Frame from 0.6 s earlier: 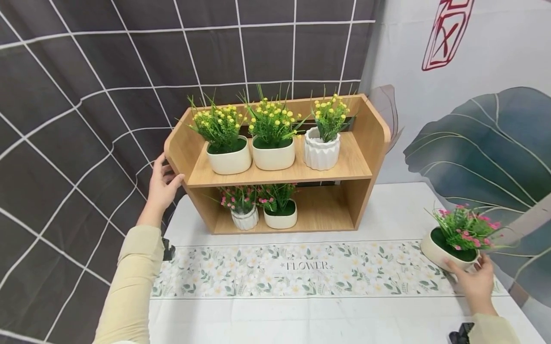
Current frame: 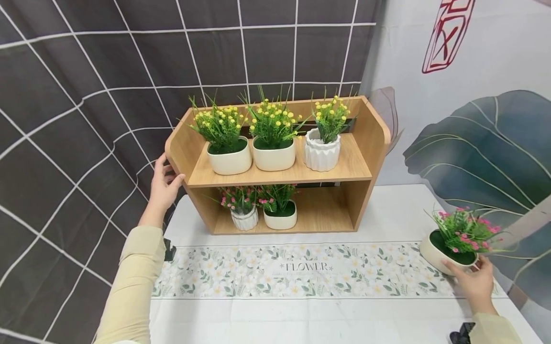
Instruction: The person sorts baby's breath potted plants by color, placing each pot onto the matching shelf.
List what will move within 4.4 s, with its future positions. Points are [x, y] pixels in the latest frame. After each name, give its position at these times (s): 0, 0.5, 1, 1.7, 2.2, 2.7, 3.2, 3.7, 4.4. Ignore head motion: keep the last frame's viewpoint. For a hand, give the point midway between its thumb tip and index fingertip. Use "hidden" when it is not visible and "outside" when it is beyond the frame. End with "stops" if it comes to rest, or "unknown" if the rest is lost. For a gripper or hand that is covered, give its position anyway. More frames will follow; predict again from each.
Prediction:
pink flowers in oval cream pot: [452, 247] [442, 245] [423, 243] [386, 239] [360, 236] [338, 228] [327, 222] [322, 217] [319, 212]
right hand: [471, 258] [462, 256] [443, 252] [404, 247] [378, 241] [354, 232] [342, 225] [338, 222] [333, 216]

